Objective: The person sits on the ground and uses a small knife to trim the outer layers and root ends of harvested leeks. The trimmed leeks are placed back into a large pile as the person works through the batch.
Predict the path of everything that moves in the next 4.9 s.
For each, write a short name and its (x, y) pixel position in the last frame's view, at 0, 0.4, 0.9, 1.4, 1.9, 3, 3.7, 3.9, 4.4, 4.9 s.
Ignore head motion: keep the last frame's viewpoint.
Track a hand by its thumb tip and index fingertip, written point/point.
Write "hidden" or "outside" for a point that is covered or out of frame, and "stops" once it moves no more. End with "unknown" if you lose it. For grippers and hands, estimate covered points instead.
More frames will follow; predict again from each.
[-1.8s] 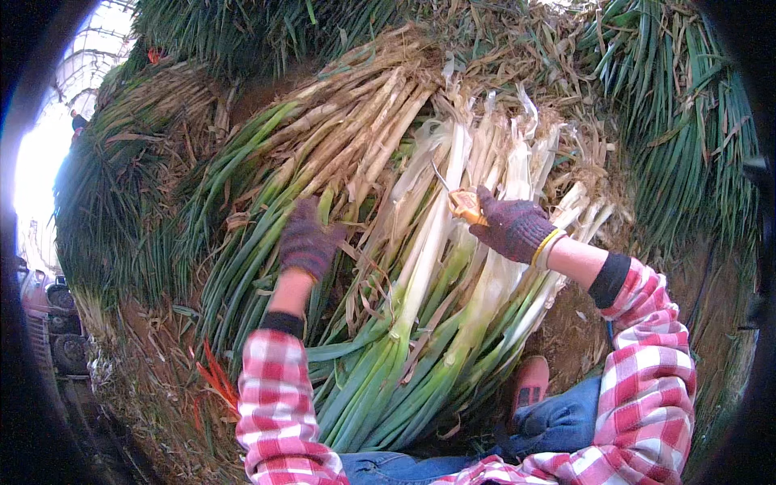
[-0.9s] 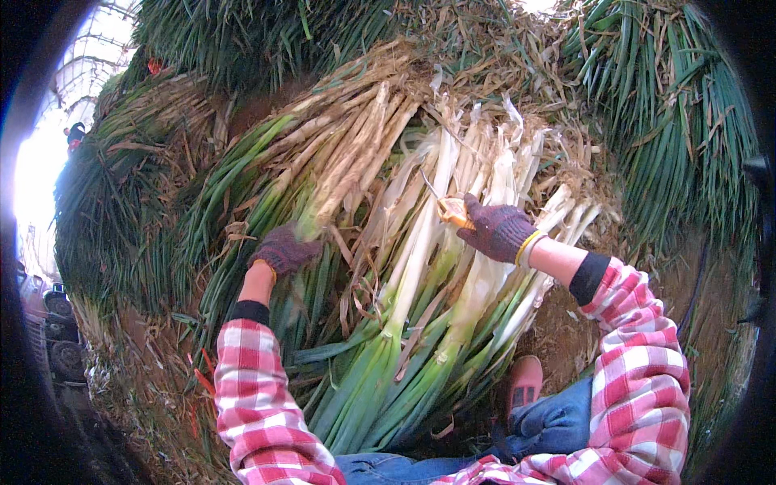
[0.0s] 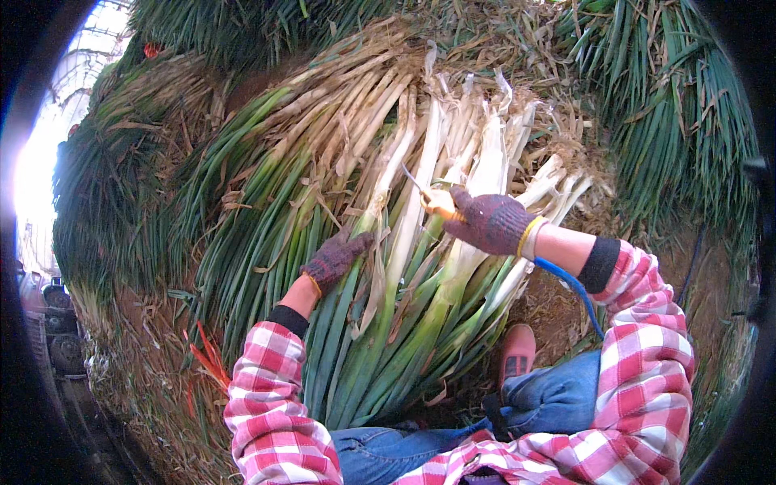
orange air-blow gun with metal nozzle: (439, 204) (436, 143) (436, 177) (442, 201) (434, 143) (417, 275) (415, 137) (411, 119) (423, 171) (444, 193)
pair of long leeks: (363, 230) (364, 229) (362, 230) (362, 233) (363, 231) (367, 241) (371, 232) (373, 231) (416, 261) (423, 248)
left hand: (363, 241)/(368, 234) (365, 248)/(359, 235) (373, 244)/(361, 242) (381, 243)/(355, 238) (381, 247)/(361, 242) (366, 248)/(363, 242) (367, 254)/(364, 245) (368, 256)/(366, 247) (421, 315)/(408, 288) (331, 224)/(297, 197)
right hand: (450, 227)/(461, 199) (441, 160)/(459, 148) (444, 196)/(458, 177) (450, 229)/(469, 214) (440, 160)/(457, 147) (443, 300)/(437, 258) (418, 155)/(431, 139) (407, 130)/(401, 117) (439, 189)/(453, 169) (456, 212)/(470, 190)

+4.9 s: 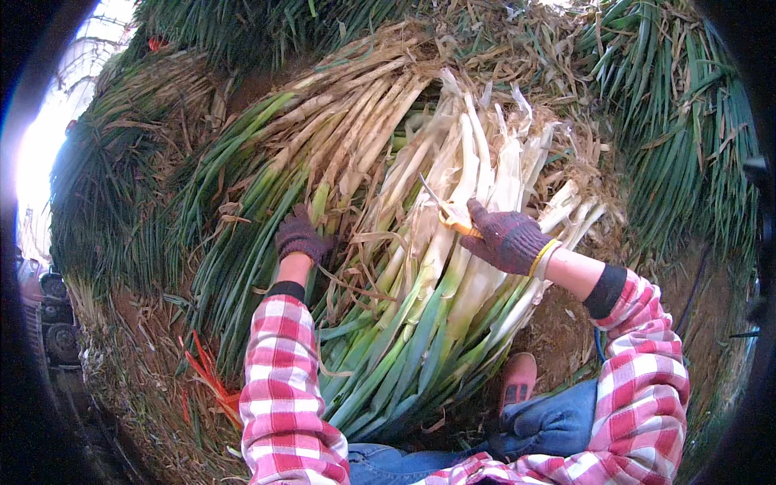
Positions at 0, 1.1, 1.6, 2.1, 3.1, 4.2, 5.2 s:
orange air-blow gun with metal nozzle: (455, 218) (422, 321) (429, 184) (427, 119) (430, 236) (417, 278) (416, 136)
small bunch of leeks: (320, 204) (358, 258) (363, 263) (366, 265) (335, 266) (347, 250) (349, 249)
left hand: (333, 241)/(298, 210) (379, 286)/(332, 256) (371, 286)/(337, 250) (378, 278)/(341, 251) (351, 282)/(342, 250) (346, 276)/(346, 268) (349, 281)/(348, 277)
right hand: (466, 241)/(483, 216) (450, 349)/(448, 298) (435, 206)/(453, 189) (425, 138)/(437, 138) (444, 262)/(455, 231) (444, 292)/(432, 260) (420, 157)/(435, 142)

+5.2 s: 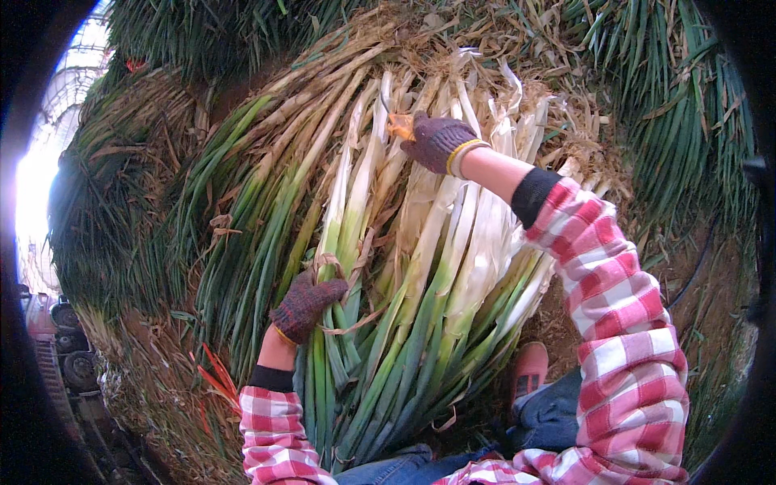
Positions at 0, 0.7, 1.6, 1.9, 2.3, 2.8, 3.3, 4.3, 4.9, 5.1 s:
orange air-blow gun with metal nozzle: (400, 125) (447, 205) (444, 242) (422, 279) (435, 197) (445, 109) (449, 114) (465, 197) (427, 218) (394, 292)
small bunch of leeks: (335, 257) (457, 311) (412, 325) (412, 325) (412, 325) (412, 325) (412, 325) hidden hidden hidden
thick leek: hidden (357, 254) (344, 251) (349, 246) (355, 239) (361, 245) (361, 252) (424, 306) stops
long white-stemmed leek: hidden hidden hidden hidden hidden hidden (326, 243) (332, 228) (338, 240) (339, 238)
left hand: (343, 286)/(343, 281) (455, 338)/(437, 312) (354, 272)/(336, 263) (365, 273)/(350, 254) (365, 273)/(344, 250) (365, 278)/(348, 256) (357, 278)/(348, 266) (339, 244)/(321, 230) (345, 263)/(320, 244) (346, 265)/(320, 244)
right hand: (406, 147)/(422, 129) (467, 239)/(475, 192) (460, 275)/(463, 229) (444, 310)/(442, 261) (449, 217)/(466, 193) (442, 129)/(466, 128) (449, 132)/(472, 130) (475, 221)/(490, 197) (449, 248)/(455, 216) (429, 307)/(411, 277)

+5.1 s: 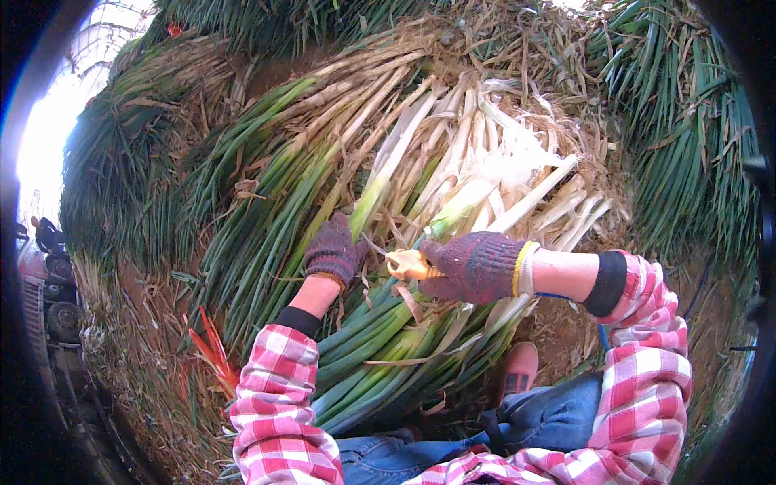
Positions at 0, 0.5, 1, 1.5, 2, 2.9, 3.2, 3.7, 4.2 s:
orange air-blow gun with metal nozzle: (409, 264) (432, 146) (437, 120) (444, 165) (419, 205) (418, 120) (420, 113) (432, 169) (433, 168)
long white-stemmed leek: (359, 218) (360, 229) (367, 239) (349, 238) (365, 230) (365, 233) (358, 253) (359, 234) (359, 234)
slender leek: (325, 210) (325, 210) (325, 210) (325, 219) (345, 222) (355, 232) (353, 238) (318, 231) hidden
handful of leeks: hidden hidden hidden hidden hidden hidden (317, 168) (319, 175) (328, 200)
left hand: (361, 244)/(339, 221) (360, 254)/(344, 231) (369, 266)/(349, 249) (331, 236)/(312, 229) (349, 239)/(328, 214) (357, 252)/(346, 235) (362, 276)/(350, 255) (319, 194)/(302, 178) (334, 227)/(322, 220)
right hand: (439, 281)/(425, 255) (432, 159)/(455, 161) (437, 132)/(438, 117) (449, 183)/(468, 174) (435, 230)/(444, 210) (419, 132)/(420, 124) (420, 126)/(425, 119) (439, 187)/(454, 171) (440, 186)/(455, 171)

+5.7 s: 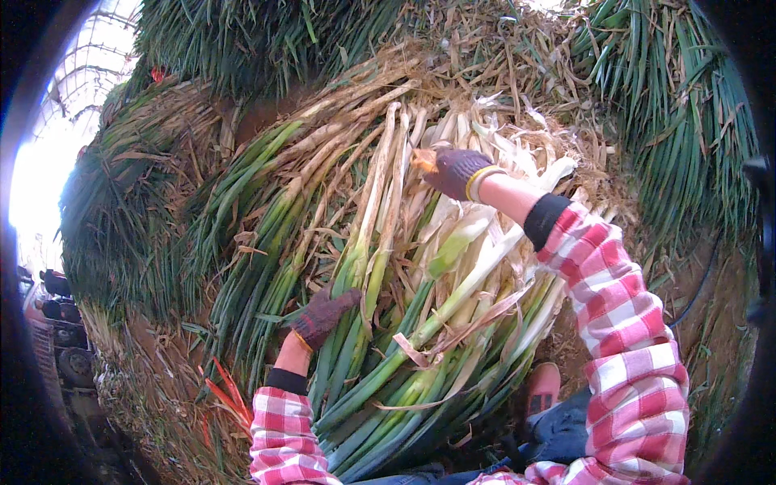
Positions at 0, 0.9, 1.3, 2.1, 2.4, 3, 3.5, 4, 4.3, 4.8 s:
orange air-blow gun with metal nozzle: (423, 160) (435, 300) (424, 182) (422, 182) (444, 216) (413, 293) (407, 177) (408, 139) (416, 169) (438, 220)
handful of leeks: (360, 269) (375, 273) (381, 276) (410, 286) (389, 293) (389, 293) (389, 293) (389, 293) hidden hidden
pale-stemmed leek: hidden hidden hidden (362, 273) (362, 273) (364, 261) (368, 258) (375, 267) (403, 287) (371, 293)
left hand: (360, 296)/(356, 286) (374, 287)/(358, 273) (373, 291)/(367, 283) (405, 316)/(390, 306) (363, 261)/(346, 252) (373, 274)/(346, 250) (376, 278)/(355, 252) (382, 289)/(362, 268) (402, 316)/(388, 288) (309, 260)/(295, 250)
right hand: (425, 180)/(442, 166) (454, 323)/(442, 283) (430, 203)/(449, 193) (434, 203)/(450, 183) (455, 236)/(468, 213) (434, 315)/(418, 282) (408, 193)/(403, 176) (405, 154)/(419, 148) (421, 187)/(438, 175) (449, 239)/(463, 218)

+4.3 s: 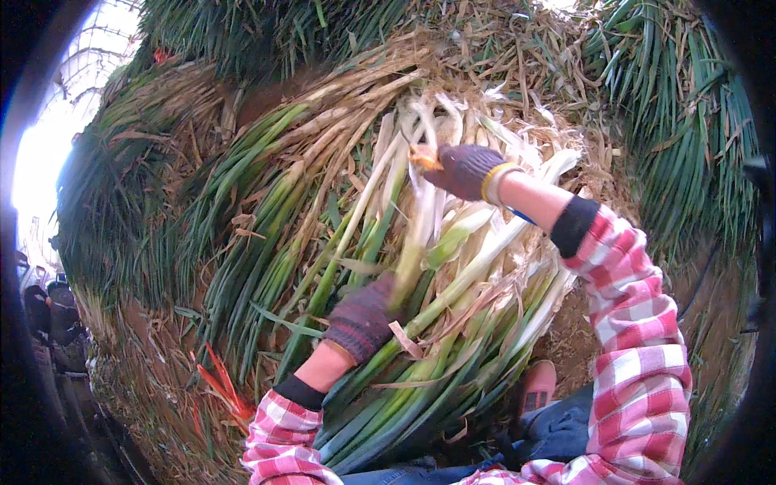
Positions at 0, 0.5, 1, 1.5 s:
orange air-blow gun with metal nozzle: (423, 158) (443, 210) (447, 205) (444, 215)
pale-stemmed leek: (405, 276) (372, 282) hidden hidden
leeks with dry brown skins: (295, 249) (303, 239) (354, 230) (358, 230)
left hand: (402, 306)/(389, 277) (307, 246)/(293, 235) (351, 239)/(344, 234) (374, 246)/(372, 248)
right hand: (428, 176)/(445, 165) (454, 230)/(468, 210) (458, 223)/(461, 200) (459, 234)/(460, 207)

